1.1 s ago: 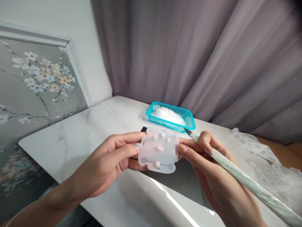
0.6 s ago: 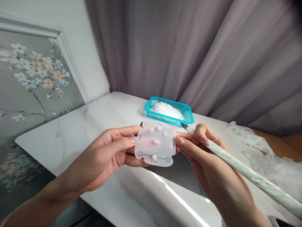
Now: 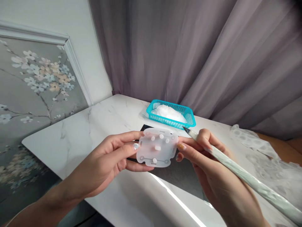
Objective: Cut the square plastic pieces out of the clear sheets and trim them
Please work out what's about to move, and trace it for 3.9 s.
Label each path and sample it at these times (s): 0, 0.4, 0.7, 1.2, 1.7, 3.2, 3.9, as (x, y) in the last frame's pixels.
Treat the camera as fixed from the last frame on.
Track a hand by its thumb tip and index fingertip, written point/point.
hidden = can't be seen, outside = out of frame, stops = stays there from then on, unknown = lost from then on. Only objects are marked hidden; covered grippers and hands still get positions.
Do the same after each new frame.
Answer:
translucent square plastic piece: (158, 148) (158, 150) (158, 149) (153, 147) (151, 148) (148, 165) (150, 153)
craft knife with long pale green wrapped handle: (242, 174) (239, 170) (239, 170) (245, 173) (242, 167) (195, 171) (198, 160)
left hand: (141, 144)/(155, 135) (138, 144)/(158, 139) (136, 141)/(159, 137) (139, 142)/(150, 135) (138, 142)/(147, 133) (139, 150)/(143, 137) (144, 160)/(149, 161)
right hand: (179, 143)/(204, 152) (178, 143)/(202, 151) (183, 138)/(200, 151) (184, 138)/(199, 151) (185, 134)/(200, 144) (155, 153)/(174, 155) (159, 146)/(175, 149)

